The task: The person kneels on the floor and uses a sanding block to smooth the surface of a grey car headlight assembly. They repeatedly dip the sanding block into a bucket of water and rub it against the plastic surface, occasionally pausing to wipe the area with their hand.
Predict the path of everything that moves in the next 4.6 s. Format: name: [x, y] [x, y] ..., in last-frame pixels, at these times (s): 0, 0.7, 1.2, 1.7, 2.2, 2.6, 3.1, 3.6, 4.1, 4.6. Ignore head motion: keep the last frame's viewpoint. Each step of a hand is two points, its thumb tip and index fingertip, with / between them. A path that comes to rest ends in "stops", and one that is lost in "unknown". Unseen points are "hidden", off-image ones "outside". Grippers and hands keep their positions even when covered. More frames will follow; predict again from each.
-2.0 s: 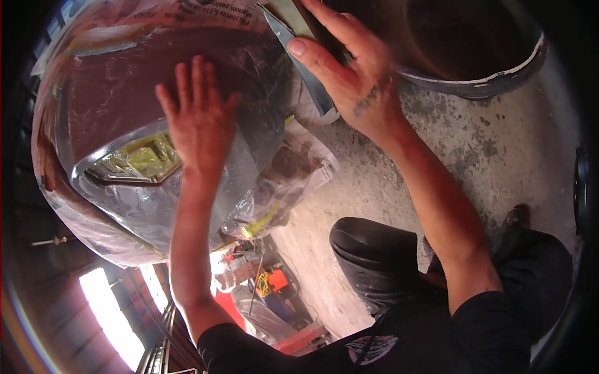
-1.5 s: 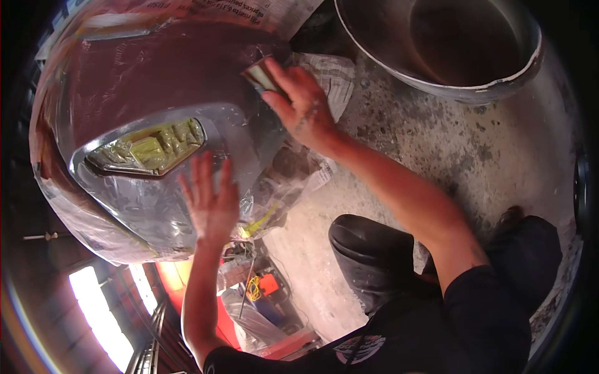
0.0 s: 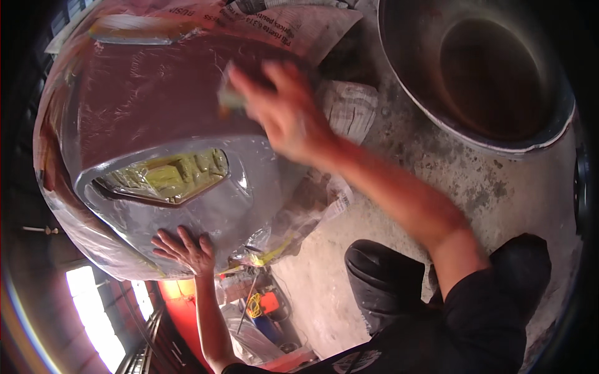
sanding block wrapped in sandpaper: [240, 95] [213, 104] [181, 80] [220, 138] [216, 33] [236, 35] [288, 129] [315, 64] [317, 138] [306, 135]
right hand: [255, 100]/[240, 70] [233, 111]/[201, 90] [210, 109]/[176, 88] [226, 135]/[195, 113] [238, 64]/[218, 37] [254, 65]/[238, 31] [286, 133]/[284, 96] [309, 95]/[325, 66] [307, 138]/[331, 117] [298, 137]/[324, 108]

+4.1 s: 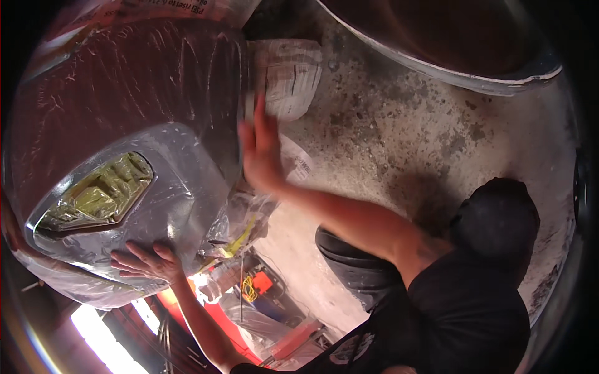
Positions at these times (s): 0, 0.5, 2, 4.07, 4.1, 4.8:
sanding block wrapped in sandpaper: [253, 108] [237, 107] [245, 56] [247, 41] [249, 39] [249, 45]
right hand: [242, 110]/[265, 79] [228, 112]/[251, 71] [240, 72]/[259, 40] [240, 82]/[261, 50] [243, 73]/[265, 42] [242, 79]/[267, 50]

